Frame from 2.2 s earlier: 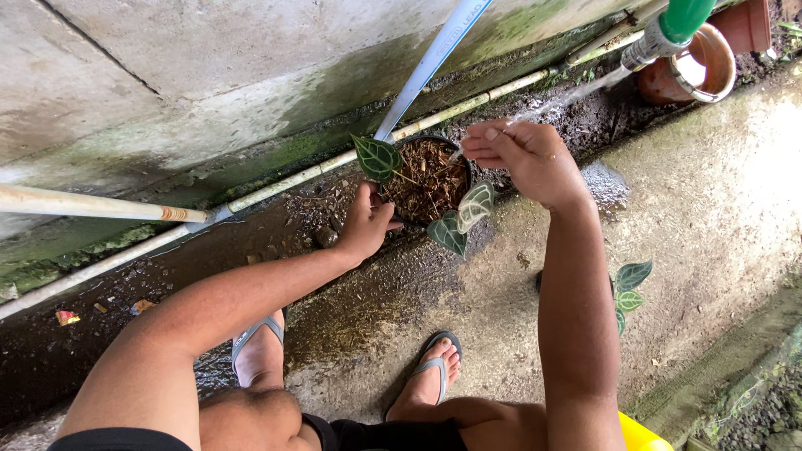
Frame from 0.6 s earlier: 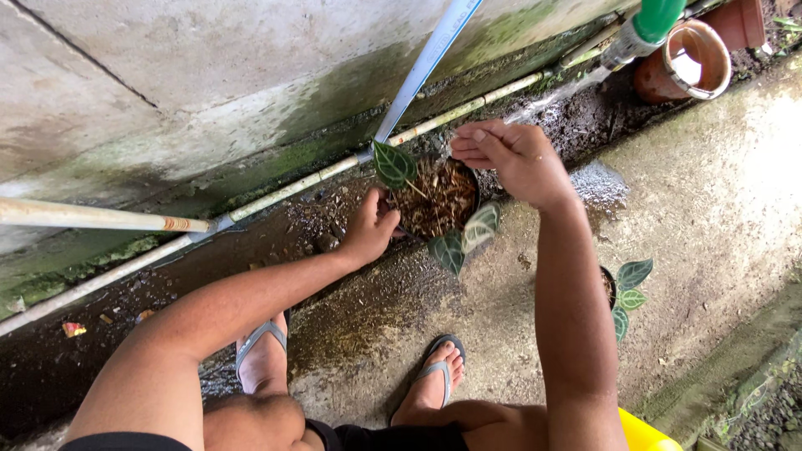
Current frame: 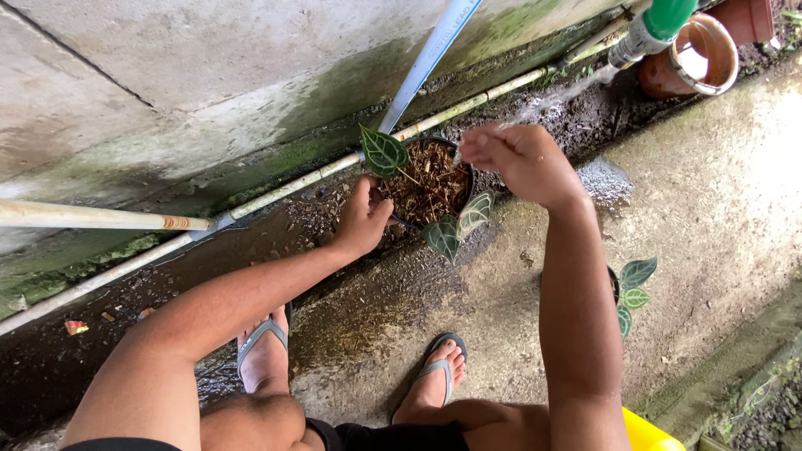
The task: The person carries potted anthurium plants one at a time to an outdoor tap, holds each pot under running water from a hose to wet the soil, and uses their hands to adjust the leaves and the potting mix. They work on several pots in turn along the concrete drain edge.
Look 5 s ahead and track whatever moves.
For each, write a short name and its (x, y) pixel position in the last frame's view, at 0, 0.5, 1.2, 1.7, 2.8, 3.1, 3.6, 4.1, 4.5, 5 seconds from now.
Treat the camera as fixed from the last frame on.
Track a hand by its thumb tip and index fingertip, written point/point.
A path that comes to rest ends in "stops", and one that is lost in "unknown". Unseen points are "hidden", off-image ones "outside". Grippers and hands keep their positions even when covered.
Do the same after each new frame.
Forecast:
black pot with three-leaf anthurium: (426, 184) (418, 180) (439, 198) (430, 183) (445, 207) (445, 206) (440, 192) (435, 194) (439, 185) (438, 185)
left hand: (388, 202)/(382, 190) (382, 201)/(377, 186) (400, 213)/(397, 199) (393, 203)/(389, 186) (412, 197)/(406, 196) (419, 182)/(414, 181) (415, 167)/(409, 160) (411, 167)/(407, 162) (416, 156)/(410, 151) (415, 159)/(409, 153)
right hand: (484, 139)/(468, 138) (480, 144)/(466, 141) (470, 135)/(453, 131) (474, 135)/(457, 134) (475, 146)/(458, 145) (478, 140)/(461, 139) (475, 156)/(462, 155) (472, 157)/(458, 157) (470, 155)/(457, 153) (477, 142)/(464, 142)

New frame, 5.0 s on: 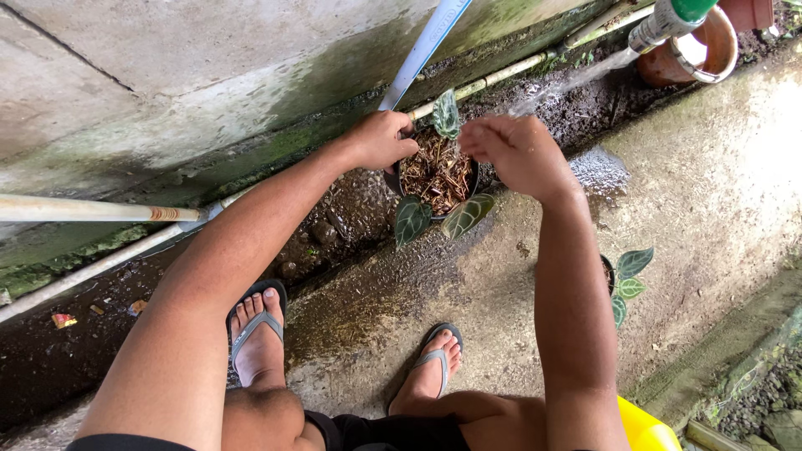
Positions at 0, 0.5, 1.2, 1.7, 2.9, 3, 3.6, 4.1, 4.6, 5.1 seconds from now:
left hand: (413, 147)/(406, 141) (415, 147)/(408, 141) (410, 154)/(406, 152) (414, 157)/(409, 155) (418, 132)/(414, 127) (418, 133)/(414, 127) (417, 142)/(415, 131) stops
right hand: (478, 130)/(464, 130) (476, 117)/(461, 115) (474, 118)/(460, 115) (478, 128)/(462, 126) (474, 134)/(460, 132) (482, 135)/(470, 136) (476, 116)/(459, 114) (482, 119)/(465, 119) (489, 133)/(473, 133) (479, 126)/(462, 123)

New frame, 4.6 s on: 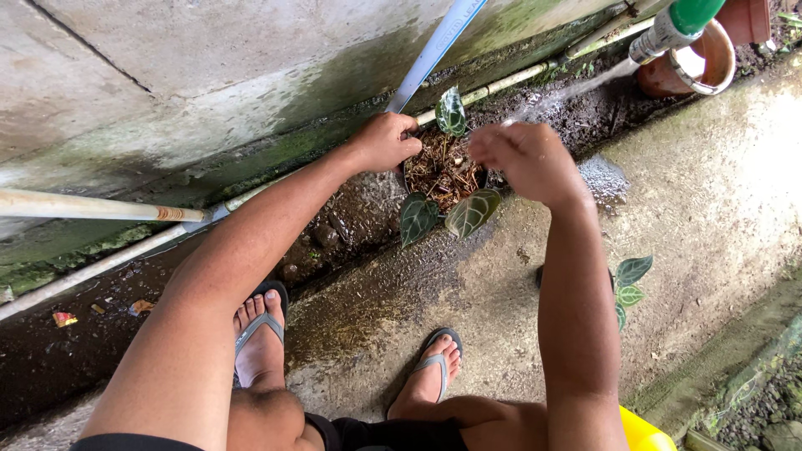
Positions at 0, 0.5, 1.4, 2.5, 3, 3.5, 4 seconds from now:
black pot with three-leaf anthurium: (442, 172) (442, 174) (440, 176) (437, 172) (436, 195) (415, 186) (421, 185)
left hand: (416, 145)/(415, 138) (416, 147)/(415, 138) (411, 150)/(412, 140) (409, 149)/(406, 145) (393, 200)/(390, 170) (378, 213)/(367, 174) (382, 207)/(374, 179)
right hand: (491, 140)/(475, 140) (482, 132)/(465, 129) (487, 130)/(472, 125) (495, 126)/(484, 120) (480, 140)/(466, 135) (478, 147)/(464, 148) (479, 145)/(465, 147)

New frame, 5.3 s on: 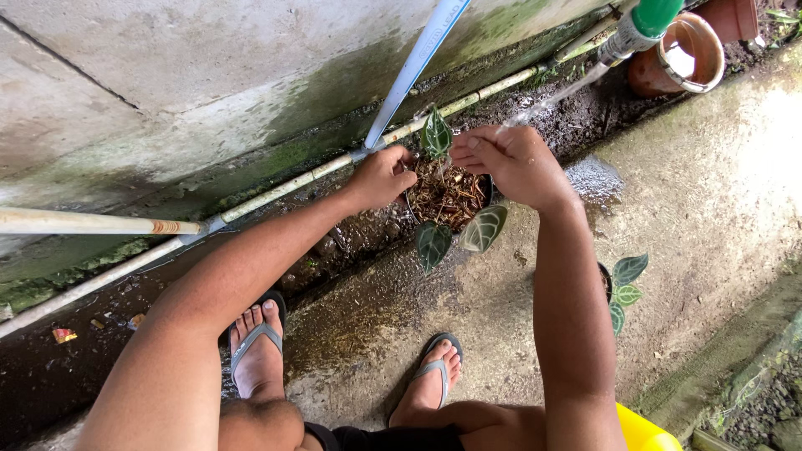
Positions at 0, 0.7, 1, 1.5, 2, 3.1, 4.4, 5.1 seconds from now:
black pot with three-leaf anthurium: (447, 193) (455, 193) (455, 180) (456, 171) (456, 185) (413, 229) (390, 338) (391, 322)
left hand: (411, 176)/(411, 170) (431, 161)/(430, 154) (435, 143)/(434, 136) (435, 132)/(435, 121) (418, 168)/(416, 165) (371, 242)/(367, 221) (328, 339)/(335, 312) (429, 162)/(425, 163)
right hand: (474, 143)/(459, 142) (476, 141)/(458, 141) (482, 140)/(465, 140) (476, 147)/(460, 147) (481, 144)/(466, 141) (470, 131)/(456, 132) (536, 315)/(536, 307) (584, 315)/(575, 309)

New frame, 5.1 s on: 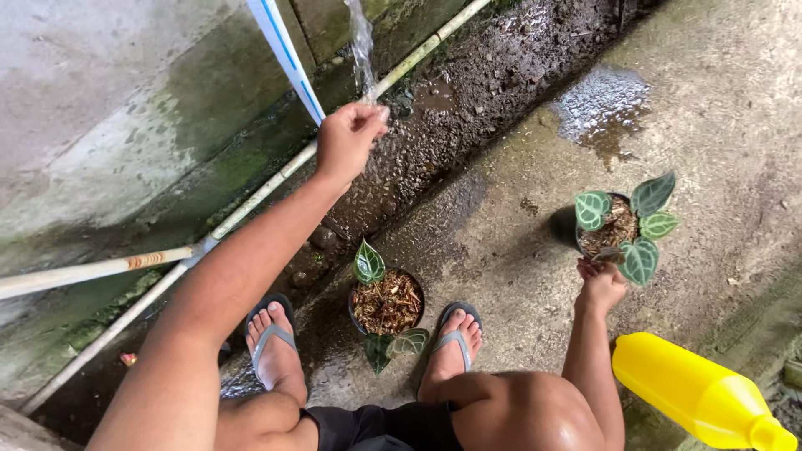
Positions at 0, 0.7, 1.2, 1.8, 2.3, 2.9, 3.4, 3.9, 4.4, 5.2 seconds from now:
black pot with four-leaf anthurium: (606, 227) (378, 188) (311, 170) (324, 162) (318, 156) (320, 172) (325, 180) (318, 186) (315, 181) (306, 181)
left hand: (381, 118)/(381, 119) (347, 216)/(369, 200) (318, 206)/(312, 168) (324, 164)/(321, 139) (327, 163)/(320, 137) (331, 170)/(336, 142) (326, 184)/(330, 157) (323, 205)/(320, 185) (332, 201)/(321, 168) (326, 198)/(319, 170)
right hand: (618, 248)/(606, 243) (486, 218)/(473, 211) (433, 183)/(417, 167) (355, 72)/(350, 73) (367, 71)/(360, 80) (353, 58)/(344, 68) (355, 73)/(345, 85) (340, 85)/(334, 98) (358, 87)/(352, 102) (356, 74)/(347, 88)

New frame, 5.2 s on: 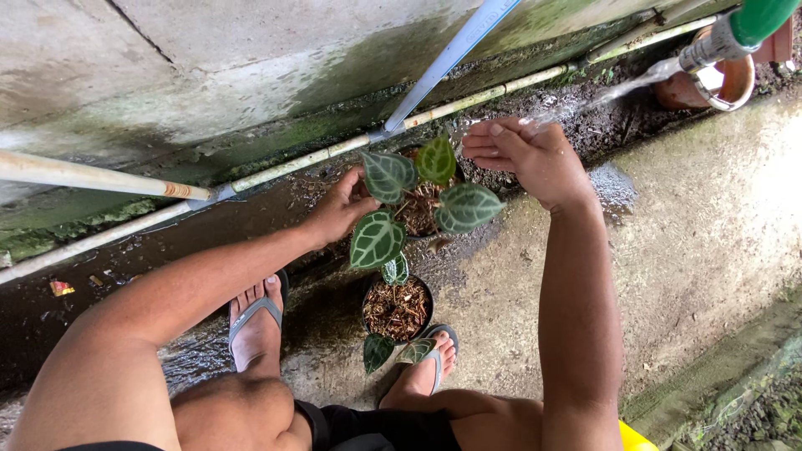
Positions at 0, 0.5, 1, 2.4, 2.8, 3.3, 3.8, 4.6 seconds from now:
black pot with four-leaf anthurium: (416, 197) (431, 209) (429, 211) (422, 201) (425, 210) (438, 215) (416, 202) (408, 192)
left hand: (380, 205)/(378, 177) (396, 199)/(402, 173) (399, 189)/(407, 166) (394, 179)/(402, 158) (398, 185)/(410, 164) (416, 189)/(432, 169) (383, 201)/(385, 175) (374, 205)/(377, 192)

